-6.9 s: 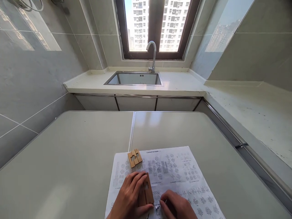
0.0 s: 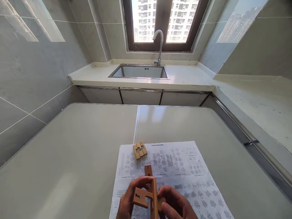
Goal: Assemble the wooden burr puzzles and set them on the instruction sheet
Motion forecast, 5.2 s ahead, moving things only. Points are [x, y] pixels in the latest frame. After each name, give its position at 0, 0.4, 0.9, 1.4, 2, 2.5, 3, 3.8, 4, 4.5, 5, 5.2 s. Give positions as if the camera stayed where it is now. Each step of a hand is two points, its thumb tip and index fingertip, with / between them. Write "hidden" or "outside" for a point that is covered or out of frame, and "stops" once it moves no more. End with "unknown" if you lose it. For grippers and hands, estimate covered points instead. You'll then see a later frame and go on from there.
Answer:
dark wooden cross burr puzzle: hidden hidden [156, 211] [146, 206] [135, 192] [134, 197] [136, 199] [140, 203] [141, 204] [147, 212] [144, 215] [153, 198]
dark slotted wooden puzzle piece: [148, 172] [148, 172] [148, 172] [148, 172] [148, 181] [152, 185] [148, 202] [145, 210] [145, 211] [140, 215] outside [147, 199]

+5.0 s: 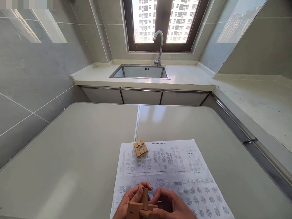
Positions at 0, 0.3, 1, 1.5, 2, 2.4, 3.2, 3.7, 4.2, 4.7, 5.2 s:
dark wooden cross burr puzzle: [144, 208] [152, 193] [190, 147] [189, 144] stops
dark slotted wooden puzzle piece: [137, 210] [147, 191] hidden hidden hidden hidden hidden hidden hidden hidden hidden
light wooden burr puzzle: [141, 148] [141, 148] [141, 148] [141, 148] [141, 148] [141, 148] [153, 155] [154, 157] [154, 156] [156, 153] [158, 156]
left hand: [142, 186]/[149, 190] [138, 178]/[144, 182] [138, 179]/[138, 184] [139, 178]/[139, 185] [144, 159]/[137, 146] [146, 154]/[141, 138] [154, 164]/[155, 146] [155, 172]/[156, 147] [154, 169]/[151, 148] [156, 162]/[150, 145] [155, 161]/[153, 148]
right hand: [154, 213]/[154, 206] [163, 191]/[161, 189] [195, 150]/[194, 150] [195, 148]/[194, 146] [173, 151]/[170, 151] [160, 152]/[159, 155] [163, 150]/[161, 152] [163, 153]/[162, 152] [159, 166]/[158, 149] [161, 162]/[162, 144] [157, 164]/[162, 148]

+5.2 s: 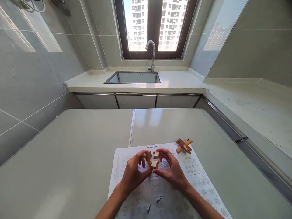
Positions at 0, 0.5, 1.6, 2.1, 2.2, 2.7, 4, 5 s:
light wooden burr puzzle: [153, 160] [153, 162] [152, 161] [153, 161] [153, 161] [153, 161] [154, 161] [144, 151]
left hand: [151, 166]/[148, 152] [155, 168]/[153, 156] [160, 173]/[153, 155] [160, 174]/[153, 155] [160, 174]/[154, 155] [160, 174]/[154, 155] [161, 173]/[155, 154] [151, 157]/[143, 145]
right hand: [153, 169]/[157, 151] [151, 171]/[156, 154] [158, 159]/[157, 156] [158, 159]/[156, 156] [158, 159]/[156, 156] [159, 159]/[156, 157] [159, 158]/[156, 156] [153, 172]/[148, 158]

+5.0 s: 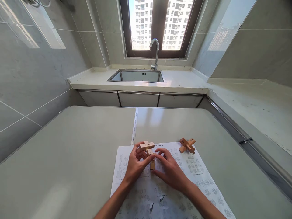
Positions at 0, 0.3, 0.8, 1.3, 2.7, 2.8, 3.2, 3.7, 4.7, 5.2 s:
light wooden burr puzzle: [148, 149] [149, 150] [155, 154] [156, 157] [155, 156] [155, 156] [154, 154] [154, 154] [158, 156] [158, 158]
left hand: [154, 155]/[147, 143] [155, 156]/[147, 143] [161, 163]/[153, 148] [162, 167]/[155, 152] [162, 166]/[155, 152] [162, 165]/[155, 152] [160, 162]/[151, 149] [160, 163]/[152, 149] [161, 165]/[155, 150] [161, 165]/[159, 152]
right hand: [156, 171]/[152, 156] [156, 168]/[153, 153] [161, 162]/[161, 151] [163, 162]/[161, 151] [162, 161]/[159, 151] [162, 161]/[159, 151] [160, 161]/[159, 144] [167, 150]/[159, 145] [165, 159]/[156, 152] [163, 164]/[154, 156]

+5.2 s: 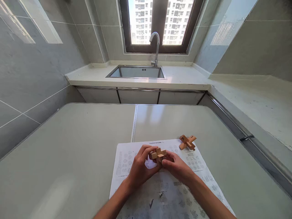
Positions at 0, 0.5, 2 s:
light wooden burr puzzle: [157, 155] [157, 154] [173, 143]
right hand: [163, 161]/[153, 153] [164, 150]/[157, 147] [170, 145]/[175, 148]

